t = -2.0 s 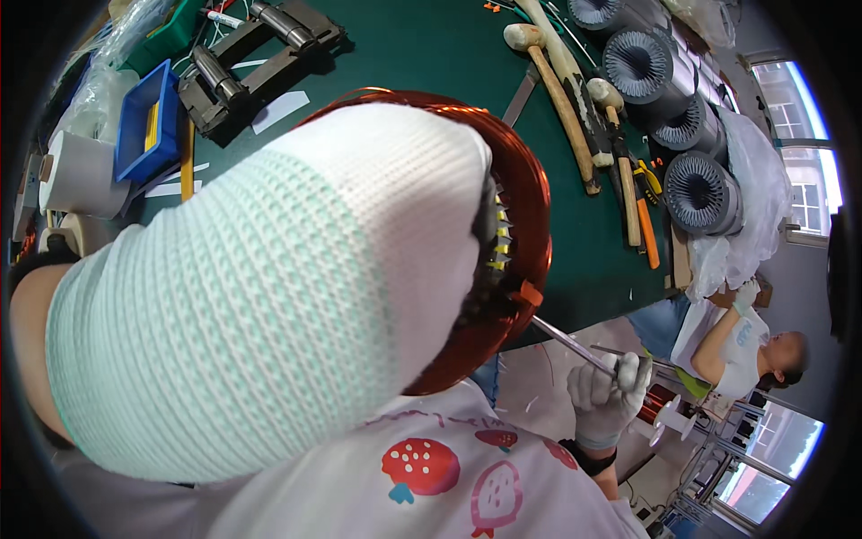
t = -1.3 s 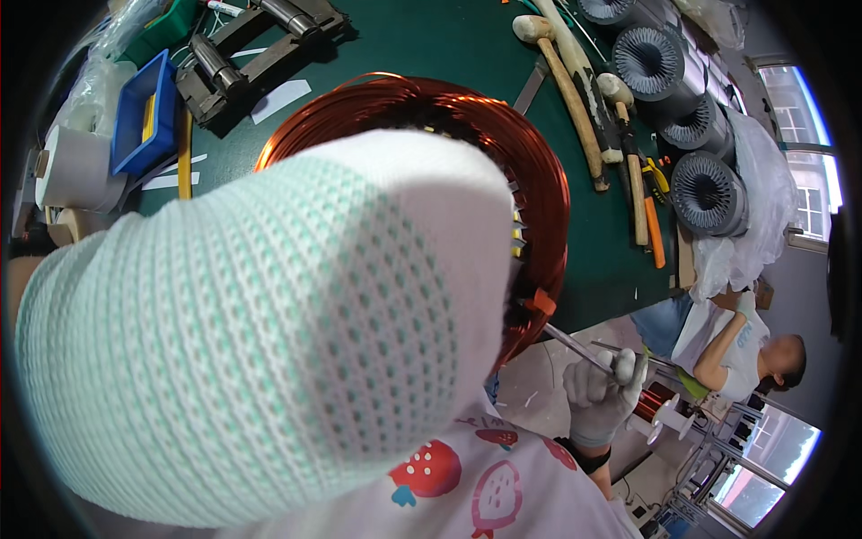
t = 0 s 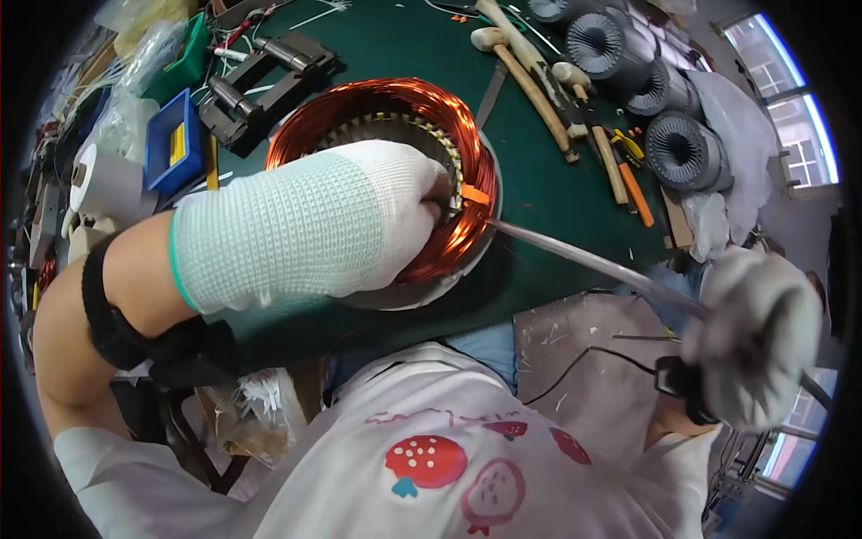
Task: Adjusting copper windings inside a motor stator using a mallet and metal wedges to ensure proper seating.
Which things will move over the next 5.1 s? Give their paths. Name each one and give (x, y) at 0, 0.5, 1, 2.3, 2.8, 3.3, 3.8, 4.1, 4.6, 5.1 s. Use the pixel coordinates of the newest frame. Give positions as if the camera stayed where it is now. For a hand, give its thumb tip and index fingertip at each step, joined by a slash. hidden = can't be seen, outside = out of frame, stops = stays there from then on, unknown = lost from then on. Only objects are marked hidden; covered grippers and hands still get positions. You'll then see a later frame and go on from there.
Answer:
motor stator with copper windings: (387, 185) (414, 198) (414, 198) (405, 177) (439, 232) (439, 232) (414, 186) (400, 175) stops
long thin metal rod: (646, 286) (633, 323) (584, 363) (564, 322) (642, 334) (579, 380) (576, 338) (543, 336) stops
small white insulation paper piece: hidden (375, 176) (442, 193) hidden hidden (451, 176) hidden hidden hidden hidden
left hand: (403, 224)/(418, 210) (339, 180)/(370, 177) (399, 191)/(427, 185) (392, 236)/(402, 221) (421, 157)/(435, 137) (410, 168)/(424, 163) (410, 174)/(412, 172) (408, 218)/(413, 203) (380, 224)/(390, 211) (381, 232)/(395, 222)
right hand: (749, 311)/(718, 323) (700, 368)/(667, 349) (657, 408)/(608, 413) (604, 408)/(601, 412) (706, 372)/(671, 377) (654, 409)/(609, 420) (657, 380)/(602, 393) (607, 365)/(556, 385) (606, 348)/(559, 389) (599, 354)/(553, 387)

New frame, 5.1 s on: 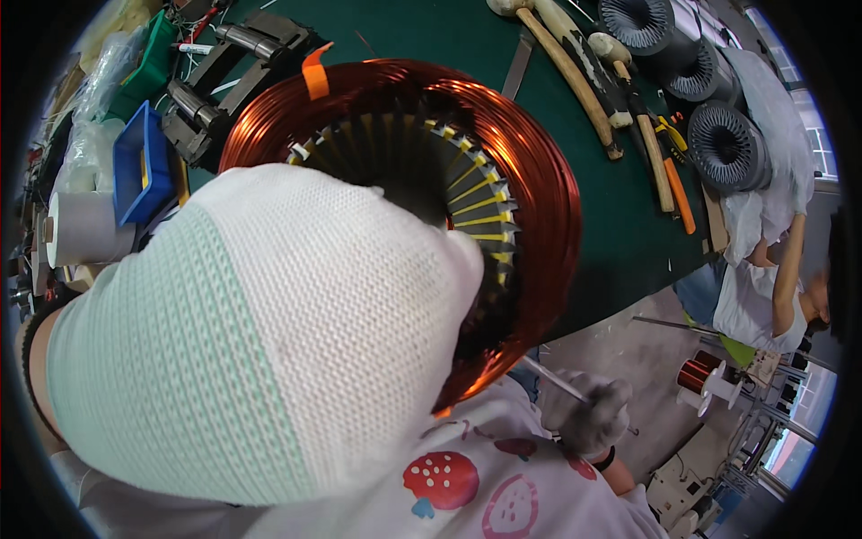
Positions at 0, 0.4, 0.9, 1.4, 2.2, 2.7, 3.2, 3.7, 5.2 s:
motor stator with copper windings: (404, 222) (409, 239) (476, 252) (427, 235) (408, 241) (398, 233) (414, 223) (426, 277) (398, 265)
long thin metal rod: (572, 391) (605, 417) (704, 386) (610, 196) stops
left hand: (379, 313)/(399, 287) (393, 290)/(426, 268) (368, 165)/(425, 98) (432, 353)/(405, 323) (396, 361)/(360, 343) (443, 337)/(476, 323) (437, 341)/(457, 331) (376, 171)/(367, 86) (259, 104)/(298, 76)
right hand: (631, 409)/(577, 434) (677, 497)/(665, 474) (747, 385)/(723, 389) (574, 226)/(539, 183) (600, 271)/(579, 244) (591, 63)/(598, 44) (548, 58)/(551, 37) (529, 152)/(501, 67) (488, 229)/(496, 137)

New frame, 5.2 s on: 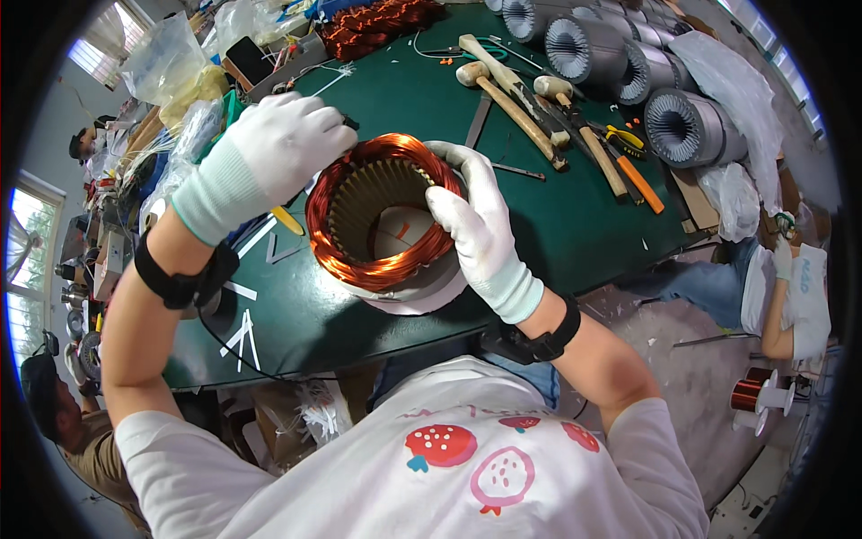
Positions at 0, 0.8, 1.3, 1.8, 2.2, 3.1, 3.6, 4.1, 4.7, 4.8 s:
motor stator with copper windings: (387, 218) (389, 217) (372, 229) (371, 226) (370, 222) (373, 221) (374, 216) (374, 216) (381, 213) (383, 214)
mallet with black-taped wooden handle: (579, 121) (579, 121) (579, 121) (579, 121) (579, 121) (579, 121) (579, 121) (594, 103) (542, 92) (605, 34)
left hand: (323, 150)/(339, 138) (350, 146)/(351, 135) (287, 202)/(303, 201) (307, 290)/(298, 261) (289, 244)/(290, 234) (279, 268)/(275, 231) (285, 252)/(285, 234) (269, 262)/(276, 262) (293, 194)/(316, 161) (295, 194)/(317, 161)
right hand: (428, 195)/(434, 156) (436, 191)/(436, 152) (422, 185)/(407, 153) (432, 193)/(419, 153) (429, 203)/(431, 156) (425, 207)/(435, 162) (521, 142)/(523, 122) (605, 138)/(602, 129) (599, 145)/(584, 82) (617, 137)/(601, 74)

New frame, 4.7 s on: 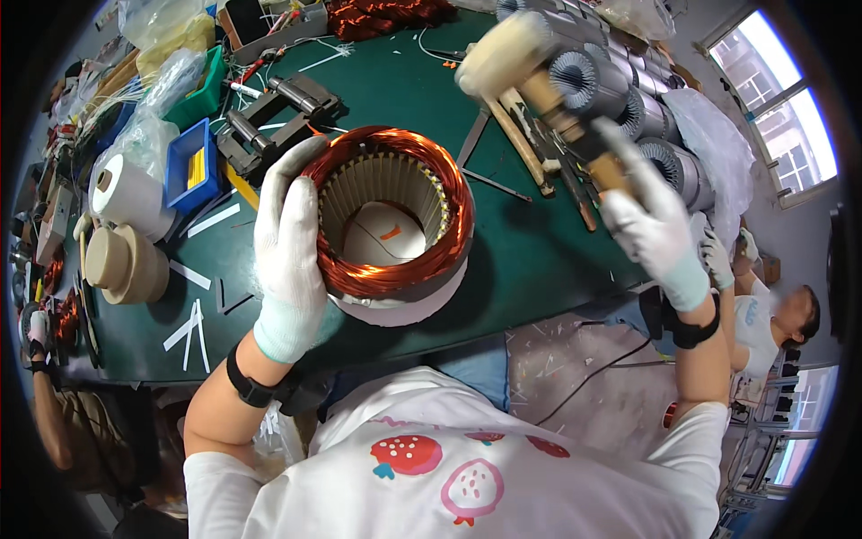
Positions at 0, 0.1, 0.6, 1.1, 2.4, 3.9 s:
mallet with black-taped wooden handle: (572, 128) (649, 95) (521, 99) (561, 157) (585, 185) (631, 207)
left hand: (297, 175)/(323, 141) (299, 176)/(323, 141) (299, 177)/(322, 141) (302, 173)/(320, 139) (307, 258)/(294, 226) (380, 278)/(375, 246)
right hand: (618, 193)/(613, 129) (635, 189)/(630, 126) (604, 163)/(573, 91) (635, 232)/(628, 164) (613, 224)/(618, 181) (501, 293)/(505, 264)

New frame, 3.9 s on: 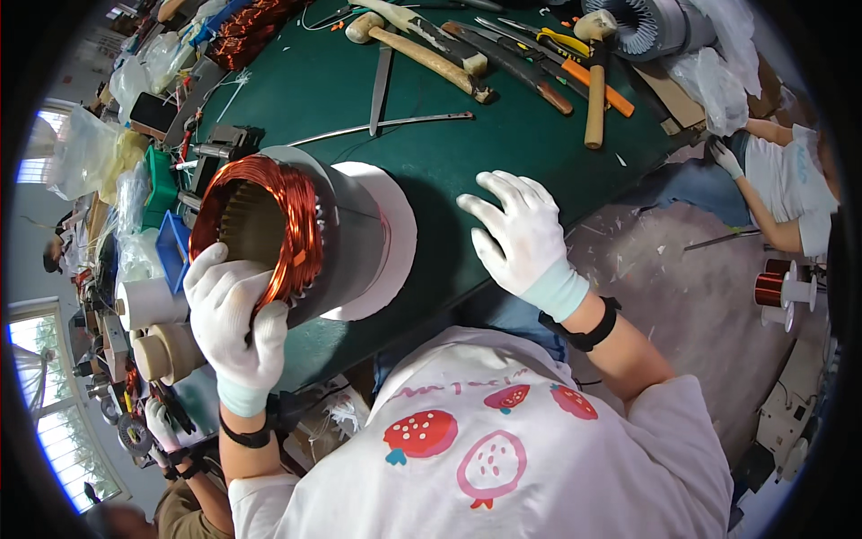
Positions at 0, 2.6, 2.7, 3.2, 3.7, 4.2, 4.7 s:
motor stator with copper windings: (283, 237) (307, 256) stops
mallet with black-taped wooden handle: (597, 65) (545, 176) (405, 237) (537, 216) (422, 262) (422, 280) (471, 252)
long dark flat wedge bar: (512, 66) (145, 124) (141, 132) (153, 158) (178, 69) (170, 152) (66, 315)
left hand: (283, 301)/(269, 274) (105, 228)/(232, 82) (135, 194)/(228, 74) (125, 305)/(229, 90) (186, 216)/(299, 67) (123, 311)/(251, 79) (99, 294)/(110, 228)
right hand: (482, 233)/(470, 200) (477, 253)/(460, 255) (414, 283)/(408, 286) (494, 250)/(475, 269) (419, 309)/(416, 306) (437, 318)/(429, 300) (446, 301)/(444, 295)

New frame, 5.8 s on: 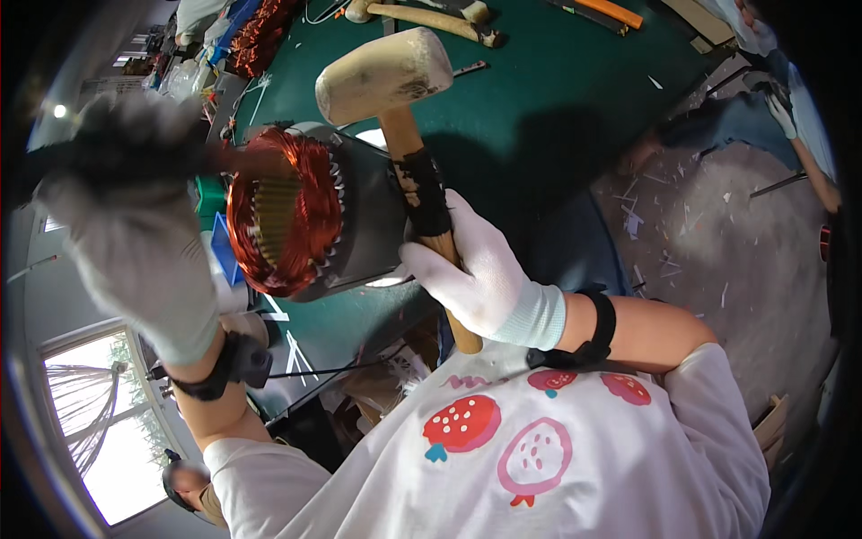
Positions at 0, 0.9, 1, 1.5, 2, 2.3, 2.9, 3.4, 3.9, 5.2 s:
motor stator with copper windings: (321, 210) (339, 212) stops
mallet with black-taped wooden handle: (418, 182) (415, 191) (421, 180) (488, 97) (520, 89) (520, 89) (520, 89) (520, 89) (491, 99) (559, 96)
long dark flat wedge bar: (141, 164) (209, 129) (193, 116) (186, 122) (178, 138) (181, 137) (181, 127) (179, 127) (138, 100) (142, 139)
left hand: (51, 201)/(135, 95) (171, 149)/(235, 100) (169, 139)/(240, 83) (174, 131)/(245, 83) (190, 133)/(241, 88) (198, 131)/(244, 88) (210, 120)/(253, 85) (208, 126)/(224, 96) (134, 112)/(197, 55) (154, 198)/(238, 51)
right hand: (412, 258)/(405, 204) (426, 212)/(418, 202) (431, 224)/(432, 199) (486, 131)/(495, 98) unknown

